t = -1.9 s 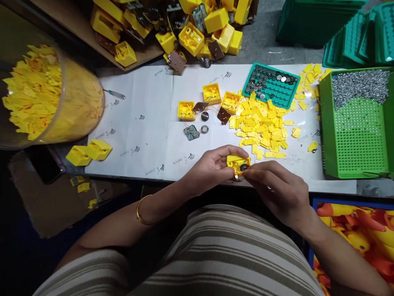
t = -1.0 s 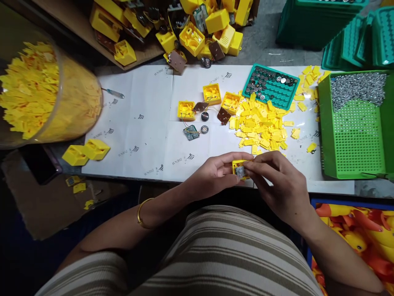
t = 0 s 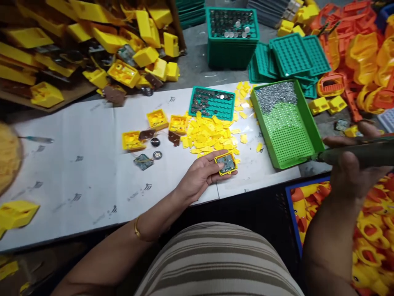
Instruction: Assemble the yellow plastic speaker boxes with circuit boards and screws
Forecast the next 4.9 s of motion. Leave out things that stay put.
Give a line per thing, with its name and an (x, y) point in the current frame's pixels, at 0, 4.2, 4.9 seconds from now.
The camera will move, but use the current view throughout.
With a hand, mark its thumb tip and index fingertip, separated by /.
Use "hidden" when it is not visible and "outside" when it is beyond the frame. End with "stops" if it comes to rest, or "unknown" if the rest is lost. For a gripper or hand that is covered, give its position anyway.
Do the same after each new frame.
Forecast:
yellow plastic speaker box: (226, 164) (250, 163) (213, 155)
gray electric screwdriver: (363, 154) (337, 155) (337, 155)
left hand: (227, 165)/(228, 153) (246, 177)/(252, 169) (217, 150)/(221, 147)

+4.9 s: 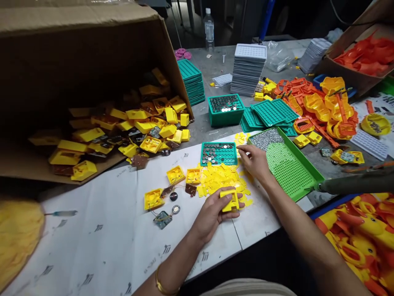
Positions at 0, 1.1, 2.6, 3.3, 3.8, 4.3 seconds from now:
yellow plastic speaker box: (230, 200) (212, 187) (215, 192) (211, 189) (210, 189) (206, 185)
left hand: (233, 195)/(234, 190) (208, 183)/(213, 176) (213, 186)/(218, 180) (208, 183)/(213, 177) (213, 186)/(216, 178) (200, 180)/(207, 173)
right hand: (240, 153)/(234, 148) (219, 171)/(217, 171) (223, 158)/(221, 158) (215, 184)/(214, 186) (218, 190)/(218, 190) (214, 180)/(215, 175)

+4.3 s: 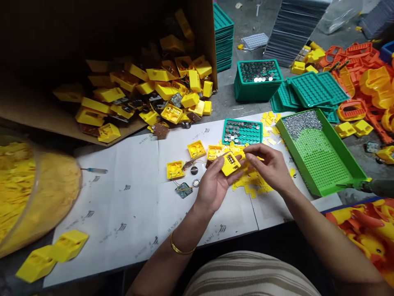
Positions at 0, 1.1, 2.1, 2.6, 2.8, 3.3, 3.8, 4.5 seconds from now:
yellow plastic speaker box: (230, 164) (247, 174) (243, 169) (246, 172) (243, 174) (271, 190) (291, 188) (291, 188)
gray electric screwdriver: (382, 187) (382, 187) (382, 187) (382, 187) (382, 187) outside outside outside
flat yellow battery cover: hidden (264, 155) (244, 168) (246, 170) (243, 172) (272, 190) (293, 189) (292, 188)
left hand: (224, 157)/(231, 151) (250, 178)/(244, 166) (240, 170)/(244, 159) (239, 166)/(245, 163) (239, 165)/(243, 163) (275, 186)/(270, 178) (299, 185)/(290, 180) (297, 183)/(288, 178)
right hand: (242, 159)/(241, 154) (262, 155)/(260, 163) (245, 168)/(246, 170) (286, 174)/(285, 156) unknown

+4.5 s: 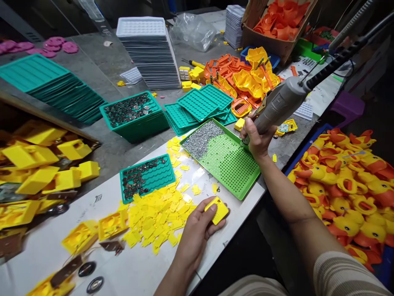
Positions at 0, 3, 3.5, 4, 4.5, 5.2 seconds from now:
yellow plastic speaker box: (54, 287) outside outside outside outside (162, 275)
small green circuit board: outside outside outside outside (123, 278) (143, 256)
small round speaker: (95, 284) (95, 284) (111, 284) (127, 284) (143, 284) (169, 278)
gray electric screwdriver: (279, 106) hidden hidden hidden hidden (233, 212)
left hand: (218, 204)/(216, 198) outside outside outside outside/(136, 290) (154, 295)/(161, 260)
right hand: (245, 118)/(244, 121) outside (115, 291)/(121, 290) (128, 294)/(137, 285) (143, 291)/(146, 280) (166, 282)/(173, 276)

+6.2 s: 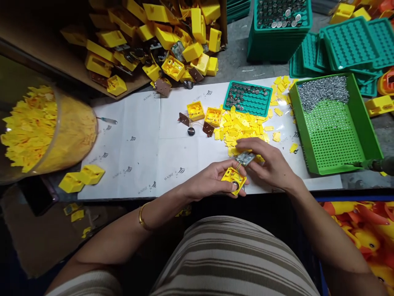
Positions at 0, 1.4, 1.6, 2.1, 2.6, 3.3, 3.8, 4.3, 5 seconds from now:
yellow plastic speaker box: (233, 180) (231, 168) (233, 167) (236, 170) (236, 174) (235, 173) (237, 171) (235, 168) (236, 164)
small green circuit board: (246, 158) hidden hidden hidden (238, 193) (235, 176) (237, 171) (235, 169) (237, 164)
small round speaker: (235, 187) (235, 172) (237, 171) hidden hidden hidden hidden hidden hidden
left hand: (244, 188)/(242, 176) (232, 165)/(241, 158) (234, 169)/(241, 158) (235, 177)/(243, 163) (238, 177)/(245, 168) (242, 183)/(247, 166) (243, 176)/(247, 162) (239, 168)/(243, 158) (239, 165)/(242, 152)
right hand: (251, 161)/(237, 149) (241, 180)/(233, 178) (243, 182)/(235, 180) (243, 188)/(236, 186) (244, 193)/(238, 191) (247, 179)/(239, 171) (246, 175)/(241, 173) (242, 169)/(236, 168) (238, 170)/(233, 163)

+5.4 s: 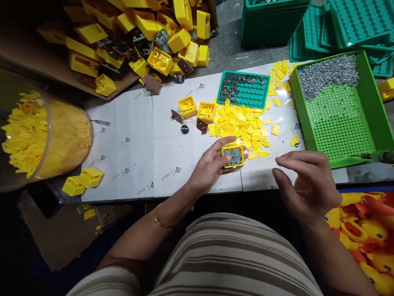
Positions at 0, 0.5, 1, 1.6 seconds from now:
yellow plastic speaker box: (233, 156) (247, 155) (264, 153) (291, 165)
small green circuit board: (233, 156) (248, 156) (264, 153) (291, 165)
gray electric screwdriver: (385, 156) (385, 156) outside hidden
left hand: (236, 155)/(236, 140) (251, 157)/(250, 139) (265, 153)/(269, 140) (296, 165)/(294, 158)
right hand: (270, 168)/(273, 155) (250, 164)/(250, 146) outside outside

